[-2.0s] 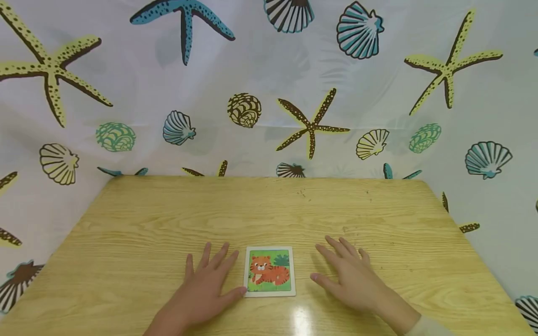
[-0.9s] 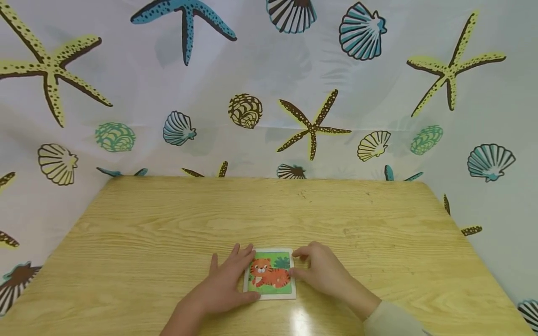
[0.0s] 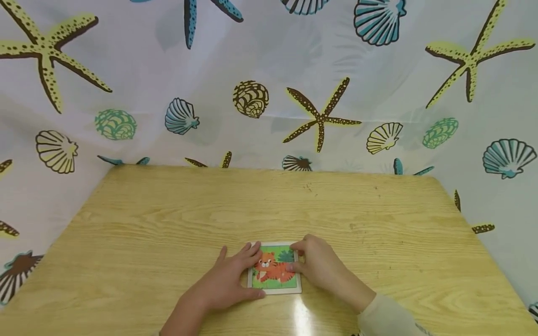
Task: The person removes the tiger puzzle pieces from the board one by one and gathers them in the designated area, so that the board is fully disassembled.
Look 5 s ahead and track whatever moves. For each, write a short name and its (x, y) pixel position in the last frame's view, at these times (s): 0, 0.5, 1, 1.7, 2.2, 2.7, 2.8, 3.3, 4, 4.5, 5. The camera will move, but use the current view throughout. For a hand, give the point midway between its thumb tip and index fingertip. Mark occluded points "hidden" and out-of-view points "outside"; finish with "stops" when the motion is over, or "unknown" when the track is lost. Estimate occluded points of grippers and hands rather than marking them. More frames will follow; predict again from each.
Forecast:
green puzzle piece with teal leaves: (288, 254) (288, 254) (288, 254) (288, 254) (287, 253) (287, 253) (287, 252) (296, 249) (302, 246) (307, 246) (311, 247)
right hand: (273, 249) (273, 248) (272, 248) (272, 247) (271, 246) (272, 240) (273, 240) (280, 233) (286, 233) (292, 235) (295, 235)

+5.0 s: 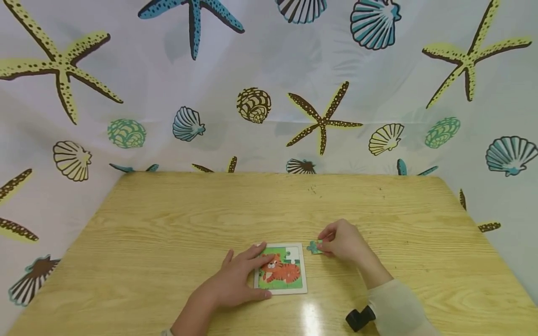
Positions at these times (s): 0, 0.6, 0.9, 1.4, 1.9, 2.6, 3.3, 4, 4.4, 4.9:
right hand: (299, 236) (298, 237) (299, 238) (294, 233) (287, 240) (280, 254) (281, 258) stops

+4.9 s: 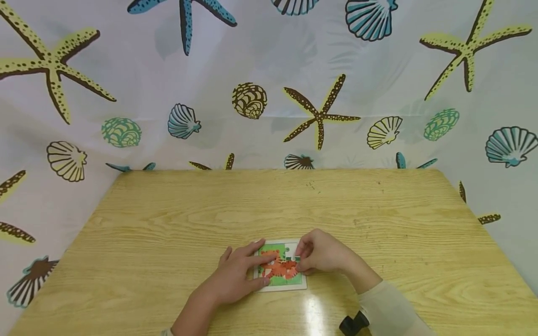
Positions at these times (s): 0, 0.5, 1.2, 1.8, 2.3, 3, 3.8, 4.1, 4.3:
orange and teal puzzle piece: (293, 263) (293, 264) (291, 257) (293, 254) (297, 247) (313, 239) (329, 239) stops
right hand: (281, 255) (282, 258) (280, 253) (281, 247) (285, 234) (299, 228) (312, 228) stops

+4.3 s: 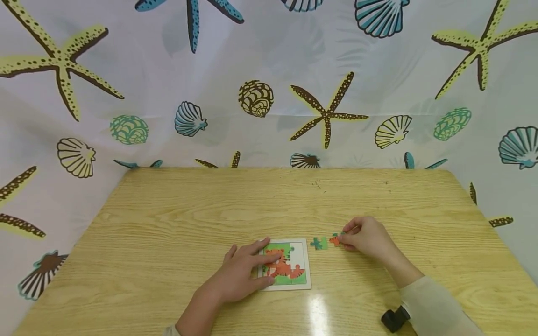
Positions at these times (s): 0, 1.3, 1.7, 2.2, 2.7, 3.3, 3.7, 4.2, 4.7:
right hand: (320, 231) (310, 239) (299, 247) (285, 261) stops

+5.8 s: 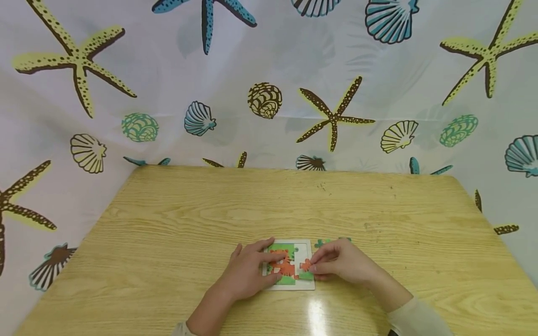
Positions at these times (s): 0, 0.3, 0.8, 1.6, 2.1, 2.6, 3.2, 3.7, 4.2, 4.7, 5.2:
orange and green corner puzzle piece: (306, 270) (313, 268) (322, 261) (330, 256) (343, 251) (351, 247) (363, 243) stops
right hand: (293, 258) (297, 254) (306, 247) (313, 243) (322, 238) (331, 233) (340, 230) (341, 229) (341, 230) (341, 229) (337, 230)

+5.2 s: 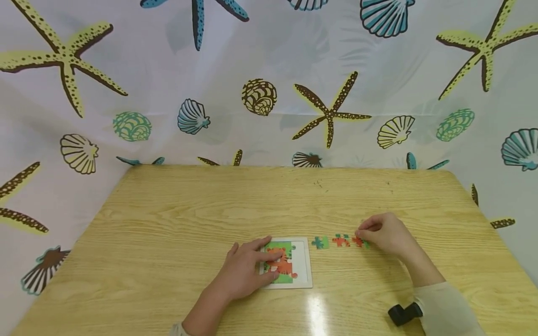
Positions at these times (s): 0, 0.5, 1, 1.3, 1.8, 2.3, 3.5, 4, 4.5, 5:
right hand: (334, 227) (320, 232) (305, 236) (296, 240) (286, 242) (281, 240) (278, 235) (280, 233) (278, 235) (278, 237)

